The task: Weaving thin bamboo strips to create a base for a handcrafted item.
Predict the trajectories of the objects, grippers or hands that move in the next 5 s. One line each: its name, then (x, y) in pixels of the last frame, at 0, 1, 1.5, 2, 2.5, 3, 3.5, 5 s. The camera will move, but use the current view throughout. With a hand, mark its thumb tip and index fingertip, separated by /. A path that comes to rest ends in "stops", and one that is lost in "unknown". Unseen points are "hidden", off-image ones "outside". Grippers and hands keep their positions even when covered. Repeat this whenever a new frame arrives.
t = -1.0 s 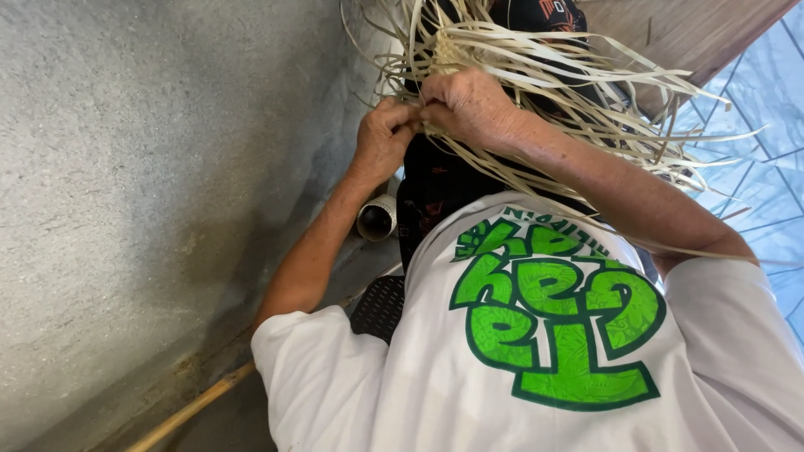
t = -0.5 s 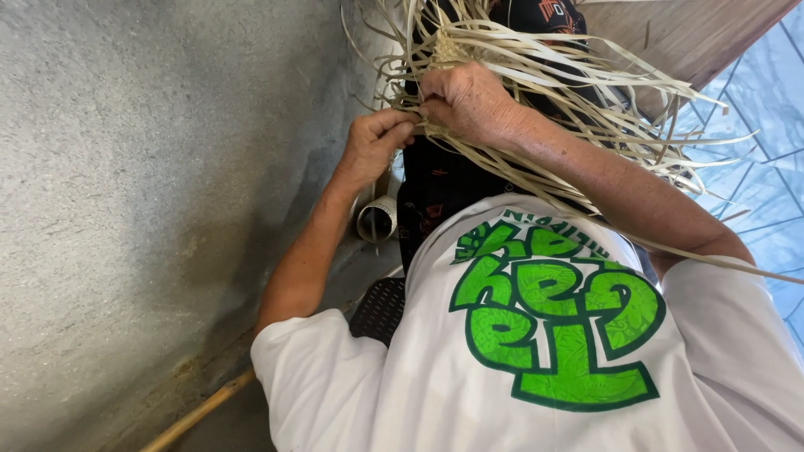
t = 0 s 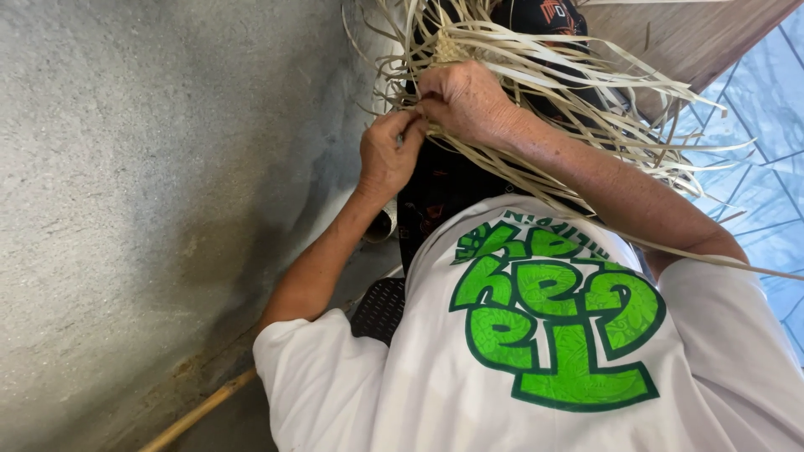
left hand: (425, 124)/(425, 124) (434, 124)/(435, 115) (432, 128)/(428, 132) (434, 124)/(430, 132) (432, 116)/(427, 116) (371, 68)/(375, 78) (436, 123)/(424, 125) (448, 172)/(436, 188)
right hand: (419, 102)/(430, 110) (453, 140)/(453, 133) (441, 121)/(425, 115) (431, 185)/(425, 149) (480, 157)/(486, 159) (483, 157)/(485, 163) (467, 158)/(471, 163) (440, 104)/(426, 105)

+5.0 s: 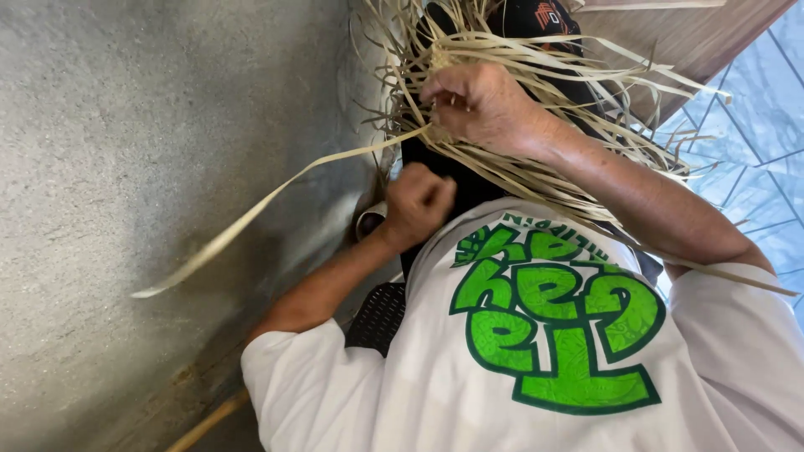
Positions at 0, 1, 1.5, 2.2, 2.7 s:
left hand: (444, 173)/(433, 189) (413, 135)/(416, 131) (418, 132)/(414, 137) (421, 130)/(421, 133) (424, 126)/(415, 141)
right hand: (436, 106)/(422, 106) (431, 125)/(418, 116) (419, 106)/(424, 120) (414, 145)/(427, 146) (434, 137)/(456, 134)

